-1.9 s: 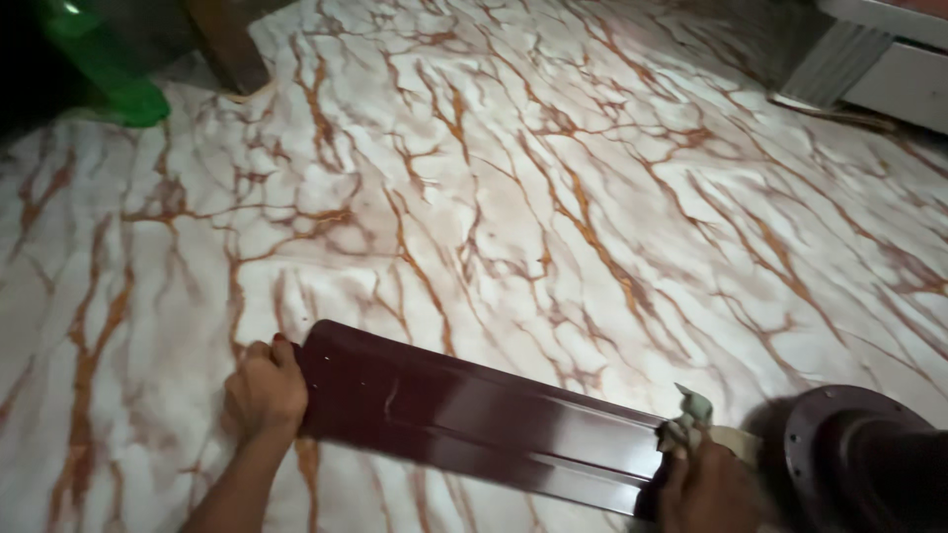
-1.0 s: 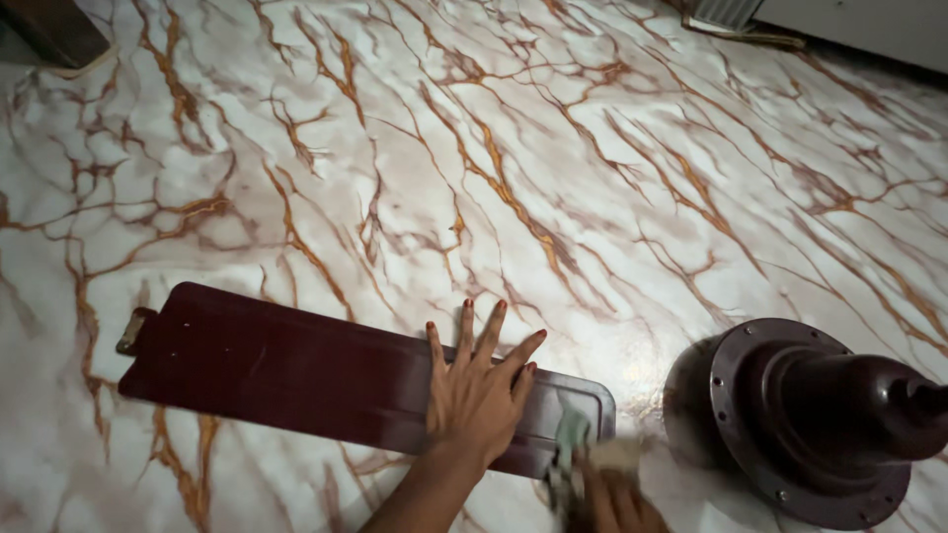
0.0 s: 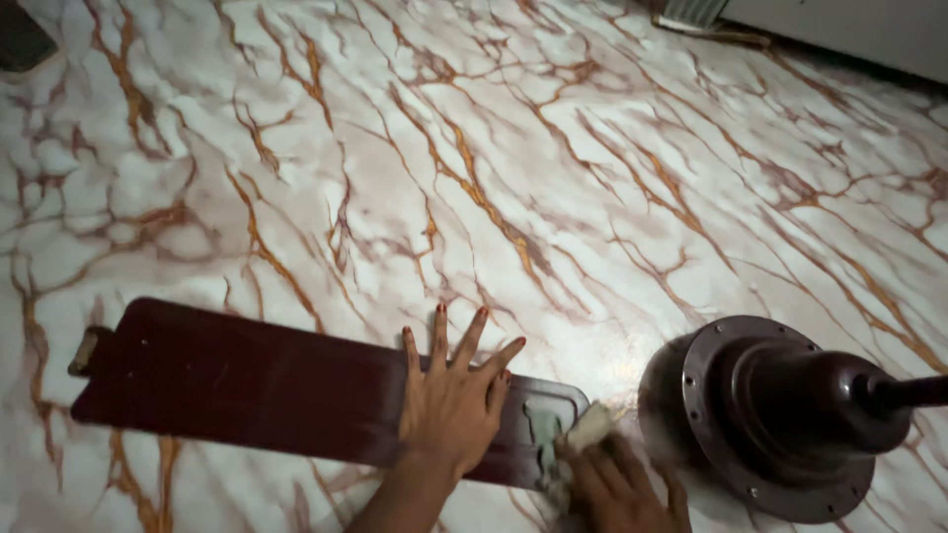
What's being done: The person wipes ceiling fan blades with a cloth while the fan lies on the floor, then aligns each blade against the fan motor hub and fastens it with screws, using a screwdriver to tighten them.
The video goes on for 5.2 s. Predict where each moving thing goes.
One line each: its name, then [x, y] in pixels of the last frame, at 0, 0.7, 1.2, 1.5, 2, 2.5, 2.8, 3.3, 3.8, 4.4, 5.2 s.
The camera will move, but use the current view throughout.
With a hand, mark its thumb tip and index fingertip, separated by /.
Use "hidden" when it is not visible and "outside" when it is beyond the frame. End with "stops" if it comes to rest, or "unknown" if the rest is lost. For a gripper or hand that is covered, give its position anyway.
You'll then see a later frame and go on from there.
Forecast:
maroon fan blade: [329, 391] [329, 391] [329, 391] [329, 391] [329, 391] [350, 397] [331, 397] [201, 201] [420, 267] [620, 326] [424, 460]
pale green cloth: [567, 444] [567, 420] [525, 464] [537, 464] [614, 483] hidden hidden hidden hidden outside outside
left hand: [504, 376]/[521, 334] [502, 375]/[520, 333] [500, 372]/[517, 330] [501, 375]/[518, 331] [487, 363]/[485, 322] [136, 348]/[39, 401] [82, 373]/[57, 417] outside unknown
right hand: [578, 485]/[560, 423] [581, 478]/[570, 415] [526, 500]/[528, 472] [520, 496]/[519, 475] [638, 503]/[639, 479] [430, 371]/[448, 355] [423, 409]/[412, 347] [104, 396]/[174, 80] unknown

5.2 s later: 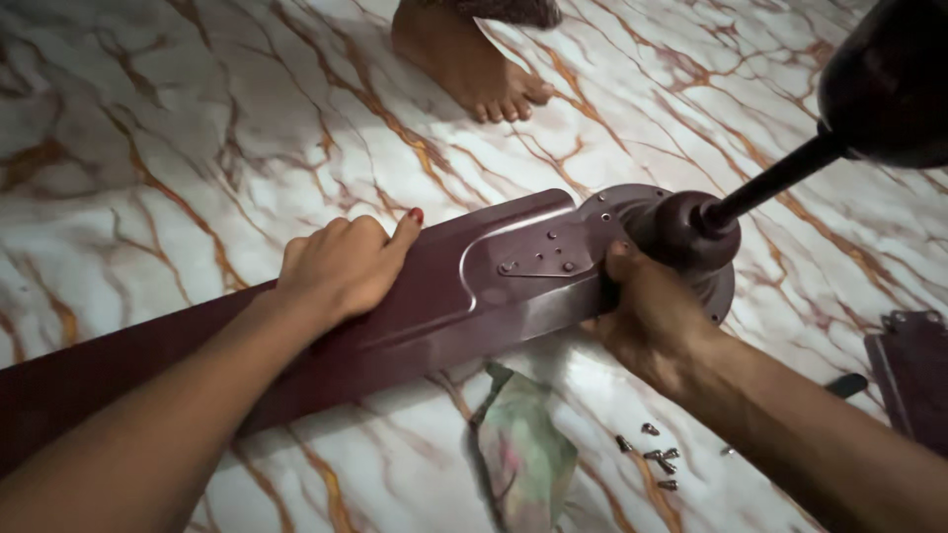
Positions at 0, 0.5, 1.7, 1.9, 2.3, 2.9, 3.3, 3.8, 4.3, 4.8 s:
maroon fan blade: [318, 338] [332, 351] [230, 250] [252, 267] [278, 264] [288, 264] [289, 263] [288, 254] [273, 255] [280, 257]
fan motor hub with downrod and canopy: [674, 249] [674, 249] [654, 257] [655, 261] [656, 259] [658, 251] stops
left hand: [415, 220]/[375, 256] [450, 232]/[411, 263] [463, 178]/[418, 198] [472, 179]/[423, 207] [463, 204]/[466, 196] [450, 201]/[473, 187] [448, 203]/[474, 189] [459, 199]/[462, 191] [463, 199]/[464, 193] [457, 201]/[471, 193]
right hand: [613, 238]/[578, 232] [610, 266]/[588, 260] [691, 267]/[708, 307] [699, 287]/[751, 295] [706, 232]/[723, 220] [699, 197]/[710, 164] [698, 193]/[709, 177] [690, 379]/[693, 372] [652, 423]/[661, 414] [606, 247]/[600, 232]

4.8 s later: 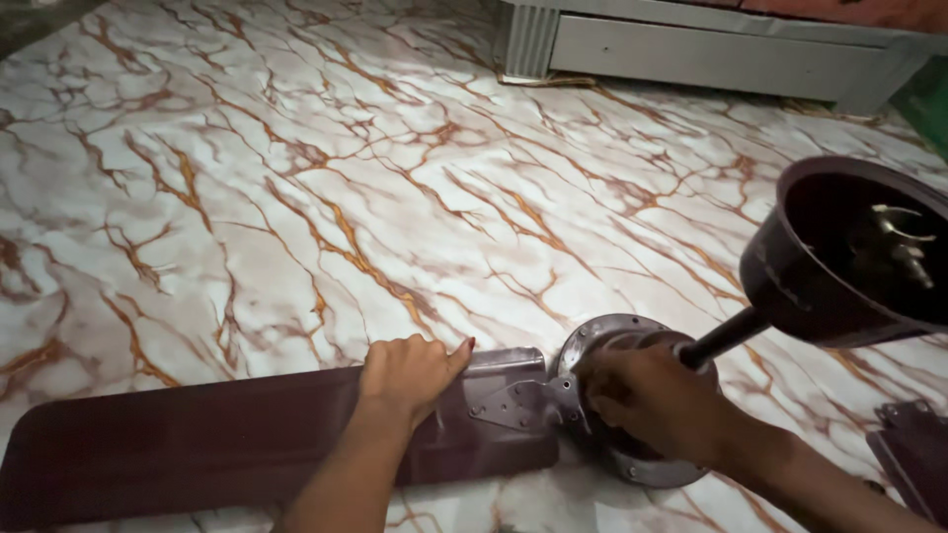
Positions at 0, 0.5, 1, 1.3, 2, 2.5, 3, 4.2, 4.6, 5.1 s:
maroon fan blade: [279, 437] [278, 434] [279, 438] [277, 442] [283, 448] [296, 446] [296, 441] [268, 446] stops
black-handled screwdriver: [857, 521] [857, 521] [857, 521] [857, 521] [857, 521] [857, 521] outside [684, 427] [644, 415] [622, 407]
small metal screw: [582, 388] [563, 397] [559, 402] [553, 403] [557, 407] [578, 420] stops
left hand: [448, 361]/[461, 348] [458, 357]/[455, 354] [462, 356]/[441, 363] [460, 358]/[447, 360] [461, 359]/[436, 366] [458, 362]/[436, 362] [463, 357]/[424, 371] [469, 353]/[431, 369] stops
right hand: [596, 406]/[588, 391] [588, 412]/[582, 413] [583, 418]/[580, 414] [578, 420]/[572, 402] [580, 424]/[577, 407] [645, 455]/[635, 436] outside/[800, 504] [743, 414]/[712, 383] [679, 406]/[662, 384] [656, 394]/[644, 375]

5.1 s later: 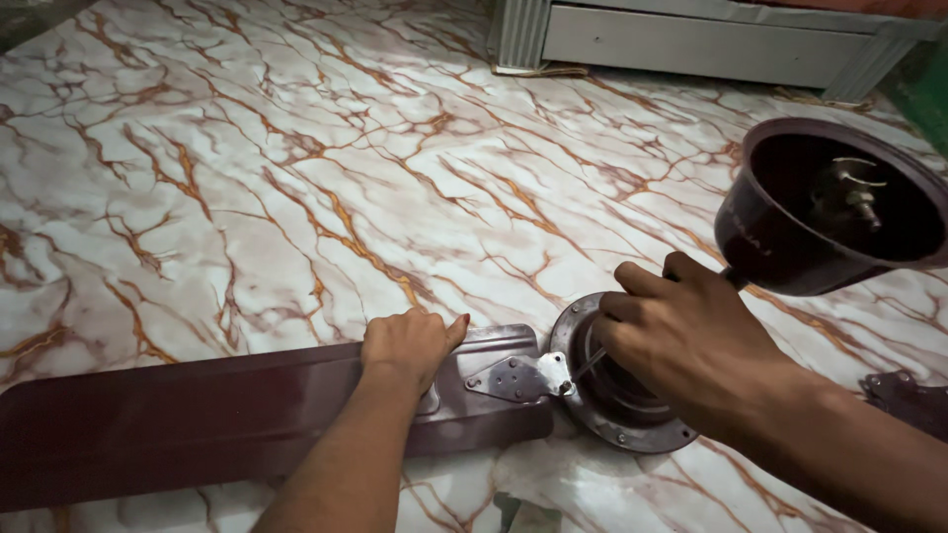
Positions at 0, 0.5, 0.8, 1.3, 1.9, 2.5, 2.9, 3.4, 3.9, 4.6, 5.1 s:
maroon fan blade: [270, 412] [274, 419] [288, 417] [306, 418] [296, 420] [285, 419] [272, 425] [272, 422] [271, 421] [274, 423] [267, 427]
black-handled screwdriver: [604, 352] [600, 365] [611, 361] [612, 374] [603, 377] [608, 366] [602, 358] [607, 342] [601, 345] [597, 344] [598, 353]
right hand: [641, 352]/[630, 336] [639, 357]/[613, 338] [644, 354]/[625, 338] [649, 365]/[641, 352] [625, 351]/[618, 323] [637, 346]/[650, 347] [654, 319]/[609, 296] [643, 332]/[615, 300] [628, 320]/[621, 297] [628, 310]/[614, 285] [634, 326]/[589, 293]

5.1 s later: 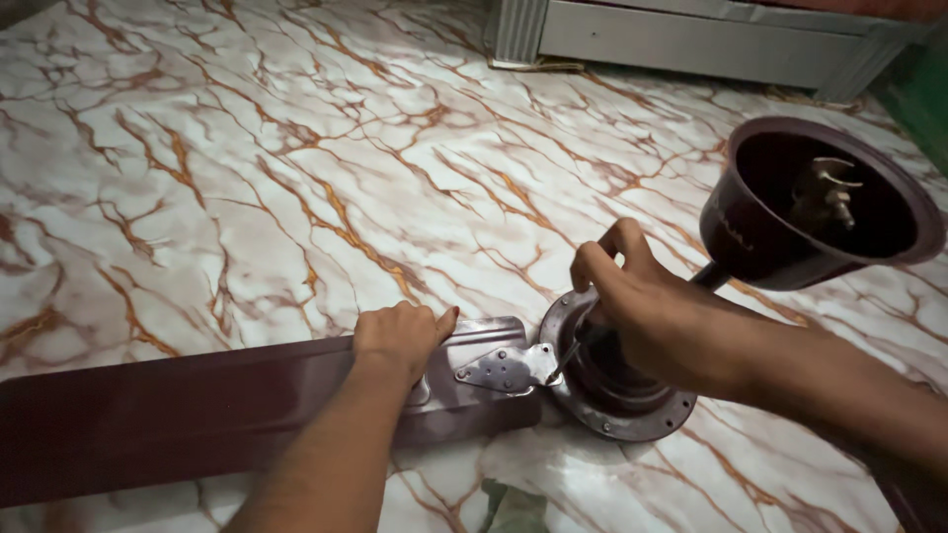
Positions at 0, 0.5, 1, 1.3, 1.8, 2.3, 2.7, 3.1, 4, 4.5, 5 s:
right hand: [617, 316]/[575, 283] [589, 322]/[600, 301] [585, 307]/[610, 294] [607, 318]/[604, 292] [583, 323]/[589, 296] [585, 330]/[589, 298] [594, 315]/[608, 301] [634, 320]/[601, 296] [618, 314]/[577, 274] [594, 323]/[599, 297] [589, 323]/[614, 317]

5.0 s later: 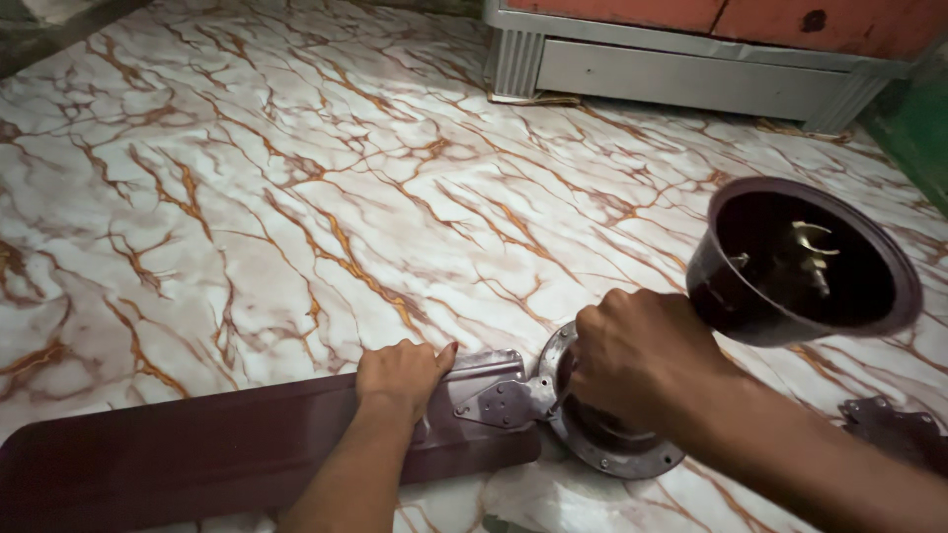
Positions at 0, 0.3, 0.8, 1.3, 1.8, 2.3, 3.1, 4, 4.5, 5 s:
maroon fan blade: [267, 449] [263, 452] [267, 448] [268, 444] [273, 450] [273, 470] [314, 463] [315, 471] stops
black-handled screwdriver: [567, 389] [578, 380] [566, 382] [565, 378] [578, 387] [595, 394] [745, 516] [735, 522] outside outside
left hand: [450, 355]/[421, 371] [452, 352]/[419, 376] [450, 353]/[418, 376] [452, 352]/[418, 373] [449, 356]/[416, 379] [442, 368]/[416, 383] [445, 360]/[415, 384] [473, 348]/[462, 344] [474, 304]/[451, 309] [426, 271]/[394, 279]
right hand: [585, 363]/[610, 357] [602, 353]/[571, 324] [594, 367]/[586, 353] [590, 371]/[593, 362] [587, 369]/[592, 361] [612, 380]/[592, 354] [716, 498]/[703, 489] [723, 509]/[718, 487] outside [606, 490]/[606, 484]

